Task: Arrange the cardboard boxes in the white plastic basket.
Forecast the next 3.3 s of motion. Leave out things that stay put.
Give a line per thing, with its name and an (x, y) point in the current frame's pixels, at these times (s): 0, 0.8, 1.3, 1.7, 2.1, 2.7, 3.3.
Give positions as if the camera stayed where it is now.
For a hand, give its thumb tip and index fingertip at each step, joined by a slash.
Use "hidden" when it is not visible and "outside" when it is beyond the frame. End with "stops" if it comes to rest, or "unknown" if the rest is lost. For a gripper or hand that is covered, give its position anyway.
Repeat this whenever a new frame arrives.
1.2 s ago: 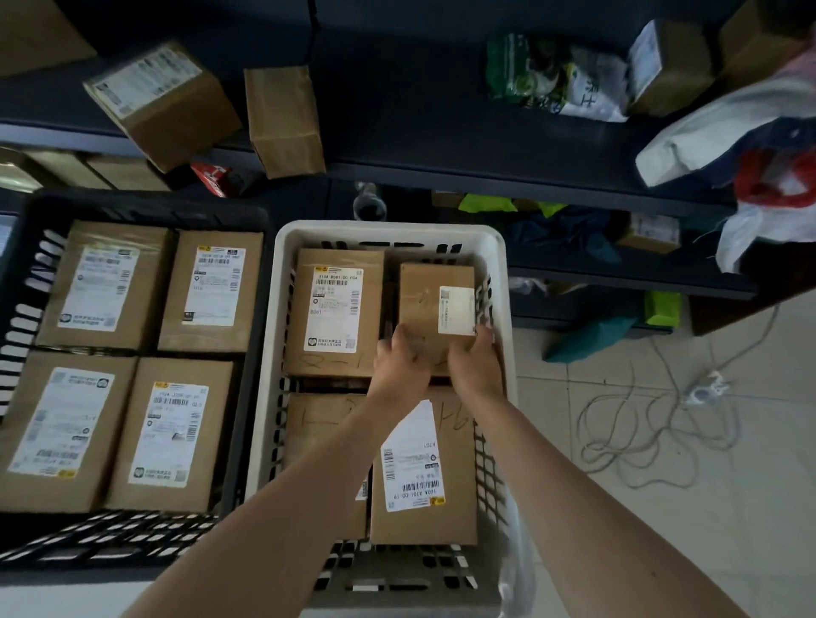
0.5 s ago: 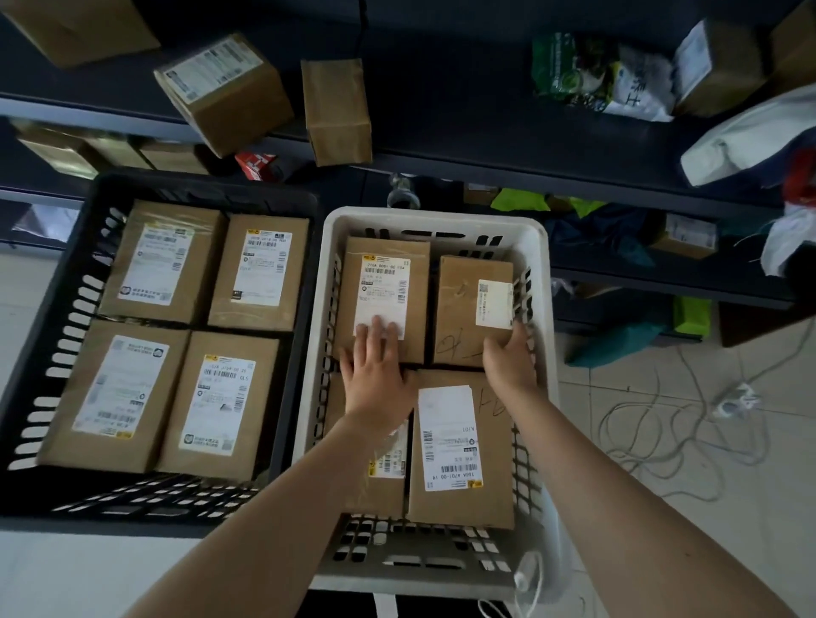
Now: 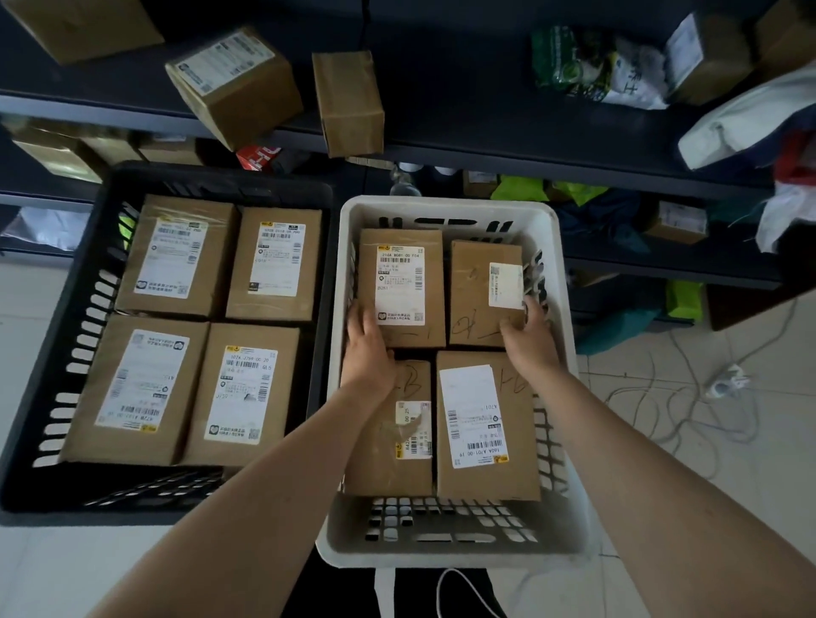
taped cardboard box with small torn label: (393, 431) (397, 439) (397, 456) (403, 437) (403, 416) (399, 421) (399, 425)
left hand: (388, 351)/(366, 300) (384, 363)/(372, 327) (418, 453)/(367, 399) (426, 503)/(403, 395) (428, 471)/(396, 378) (397, 370)/(363, 328) (405, 357)/(409, 344)
right hand: (506, 320)/(527, 292) (503, 334)/(536, 306) (508, 368)/(538, 354) (517, 369)/(539, 360) (516, 374)/(535, 365) (520, 381)/(545, 364) (491, 359)/(514, 327)

